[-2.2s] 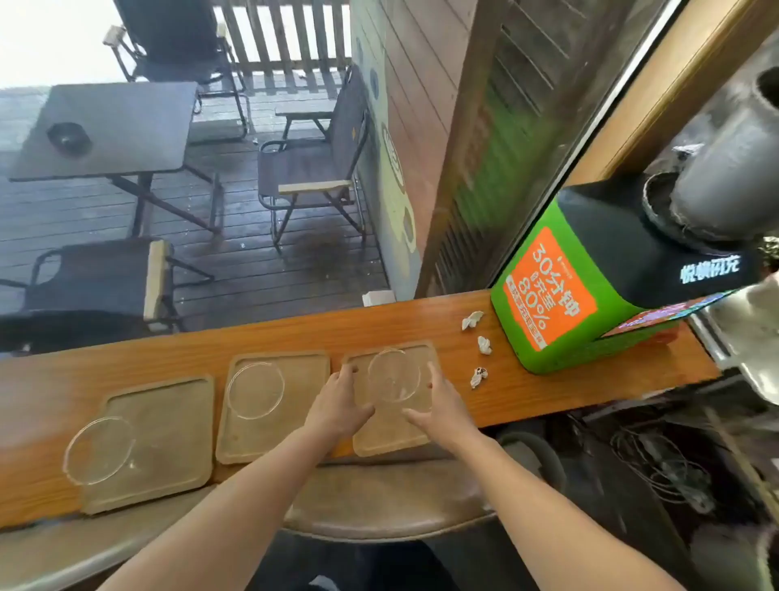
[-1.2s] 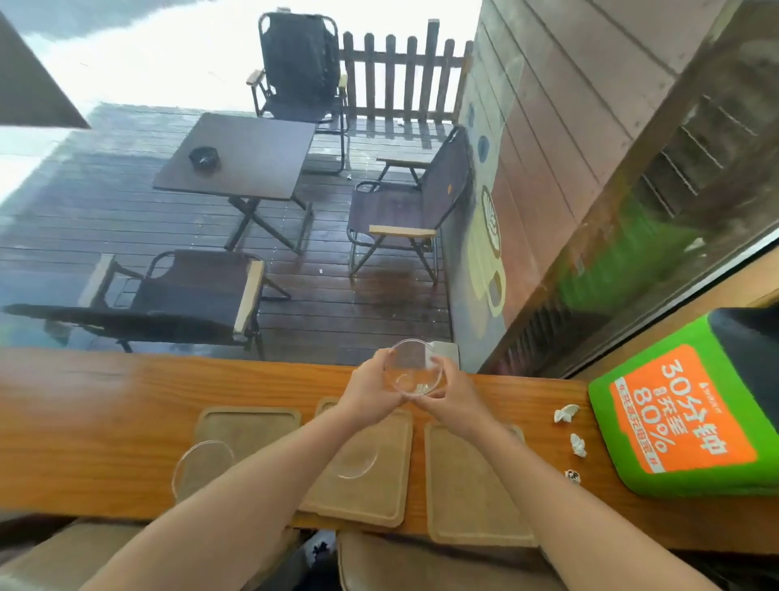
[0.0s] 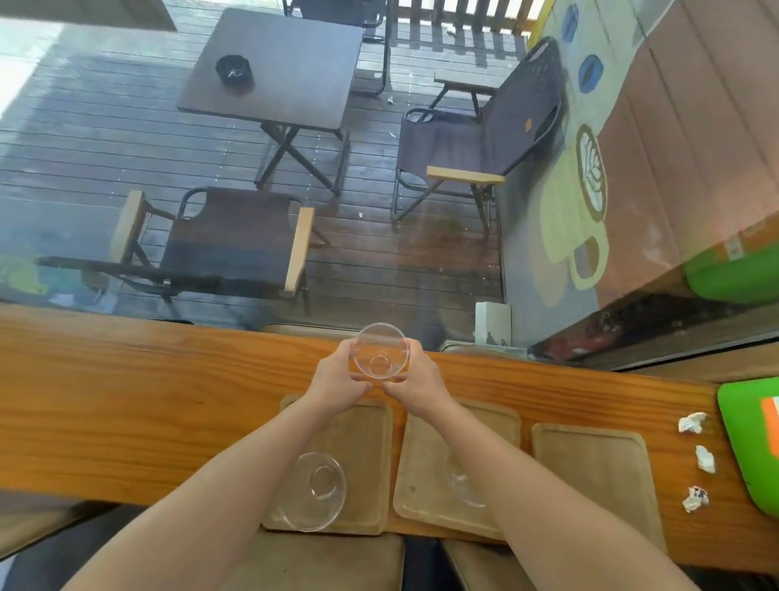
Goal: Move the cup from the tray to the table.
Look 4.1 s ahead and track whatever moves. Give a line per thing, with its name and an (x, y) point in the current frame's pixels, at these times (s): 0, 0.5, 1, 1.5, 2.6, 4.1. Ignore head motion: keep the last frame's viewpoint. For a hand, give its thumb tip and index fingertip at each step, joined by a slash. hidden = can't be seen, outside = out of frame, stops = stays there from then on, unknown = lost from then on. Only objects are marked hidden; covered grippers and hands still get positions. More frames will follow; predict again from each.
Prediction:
clear plastic cup: (467, 480) (467, 480) (467, 480) (459, 471) (294, 346) (305, 352)
left hand: (371, 384)/(364, 342) (373, 398)/(376, 380) (427, 496)/(416, 440) (447, 515)/(429, 451) (294, 371)/(276, 327) (296, 522)/(303, 455)
right hand: (381, 384)/(392, 343) (457, 383)/(457, 359) (531, 475)/(522, 438) (472, 506)/(475, 444) (288, 372)/(309, 336) (317, 535)/(329, 461)

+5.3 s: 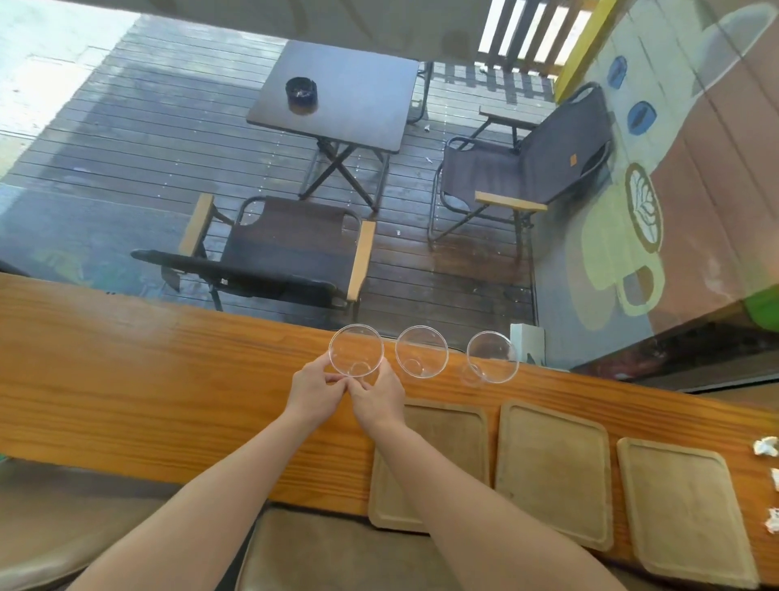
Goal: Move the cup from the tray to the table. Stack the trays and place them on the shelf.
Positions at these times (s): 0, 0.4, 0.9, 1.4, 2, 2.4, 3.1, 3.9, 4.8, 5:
square wooden tray: (438, 461) (438, 461) (438, 461) (435, 468) (424, 474) (501, 471) (563, 469) stops
left hand: (349, 378)/(345, 351) (358, 372)/(350, 348) (367, 435)/(357, 421) (396, 462)/(373, 445) (381, 454)/(368, 456) (454, 448)/(448, 438) (525, 451)/(500, 440) (577, 451)/(575, 444) (668, 518)/(637, 495) (671, 534)/(636, 493)
right hand: (347, 376)/(371, 353) (360, 377)/(369, 357) (474, 448)/(480, 431) (474, 482)/(496, 450) (456, 470)/(488, 454) (546, 480)/(569, 468) (607, 472)/(618, 462) (685, 494)/(684, 481) (737, 537)/(734, 526) (750, 548)/(739, 535)

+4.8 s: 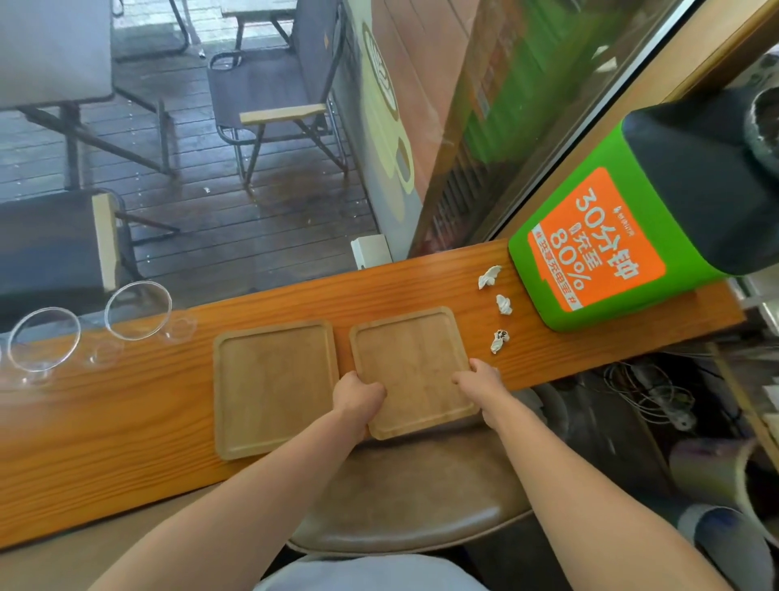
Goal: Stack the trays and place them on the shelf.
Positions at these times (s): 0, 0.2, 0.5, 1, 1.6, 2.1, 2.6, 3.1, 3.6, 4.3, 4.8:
square wooden tray: (276, 388) (276, 388) (276, 388) (276, 388) (276, 388) (276, 388) (296, 450) (320, 433) (353, 458) outside outside
square wooden tray: (278, 455) (278, 455) (278, 455) (278, 455) (278, 455) (278, 455) (291, 459) (312, 450) (338, 503) outside outside
square wooden tray: (414, 372) (420, 374) (399, 363) (269, 378) (260, 388) (265, 383) (273, 387) (304, 368) (365, 400) outside outside
left hand: (377, 389)/(365, 377) (379, 402)/(363, 376) (361, 391)/(339, 357) (231, 407)/(218, 375) (232, 406)/(212, 387) (254, 399)/(219, 399) (241, 386)/(232, 406) (268, 359)/(252, 363) (303, 321)/(313, 335) outside outside
right hand: (454, 374)/(467, 363) (465, 379)/(471, 369) (450, 374)/(453, 361) (323, 382)/(347, 362) (307, 389)/(344, 367) (306, 378)/(346, 370) (324, 362)/(356, 371) (356, 350)/(368, 350) (454, 357)/(428, 356) outside outside

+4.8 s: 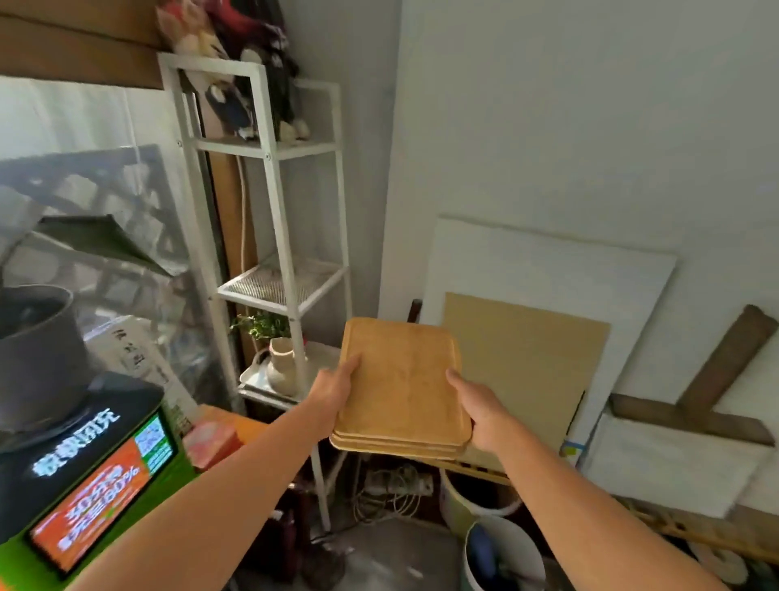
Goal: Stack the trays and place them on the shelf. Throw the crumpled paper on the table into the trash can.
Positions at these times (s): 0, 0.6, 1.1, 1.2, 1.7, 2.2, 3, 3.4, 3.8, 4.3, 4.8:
square wooden tray: (399, 444) (364, 287) (333, 263) (328, 263) (321, 267) hidden hidden hidden hidden hidden hidden
square wooden tray: (399, 452) (365, 290) (335, 263) (330, 263) (323, 266) hidden hidden hidden hidden hidden hidden
square wooden tray: (402, 383) (350, 264) (307, 263) (301, 267) (289, 276) (293, 262) (280, 278) stops
left hand: (362, 351)/(356, 372) (318, 261)/(314, 276) (292, 268)/(287, 278) (287, 270)/(281, 281) (282, 284)/(272, 290) (318, 257)/(299, 263) outside outside outside outside outside
right hand: (443, 369)/(437, 387) (368, 251)/(373, 265) (315, 250)/(318, 259) (309, 255)/(312, 261) (296, 257)/(298, 266) (312, 256)/(316, 255) outside outside outside outside outside

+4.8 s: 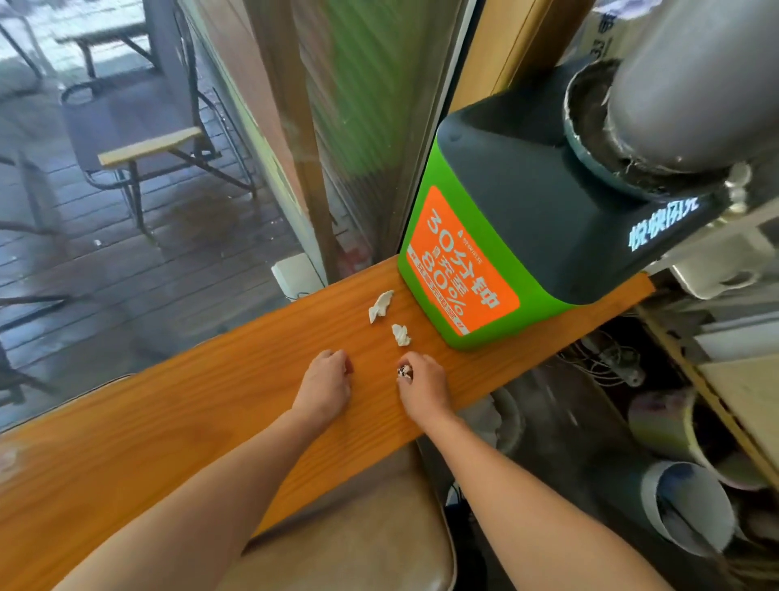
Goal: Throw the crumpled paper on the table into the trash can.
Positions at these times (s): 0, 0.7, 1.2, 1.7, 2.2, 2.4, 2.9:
crumpled white paper: (381, 306) (382, 304) (391, 332) (448, 375) (515, 426) hidden hidden
crumpled white paper: (400, 334) (401, 330) (407, 356) (455, 397) (550, 440) (574, 452) (535, 434)
left hand: (342, 372)/(352, 370) (387, 311)/(375, 300) (388, 327)/(381, 326) (428, 389)/(429, 373) (526, 440)/(521, 422) (550, 448)/(549, 425) (511, 420)/(510, 403)
right hand: (403, 373)/(398, 363) (399, 330)/(405, 320) (413, 356)/(409, 345) (459, 402)/(455, 394) (560, 446)/(551, 440) (582, 459)/(578, 447) (540, 439)/(539, 430)

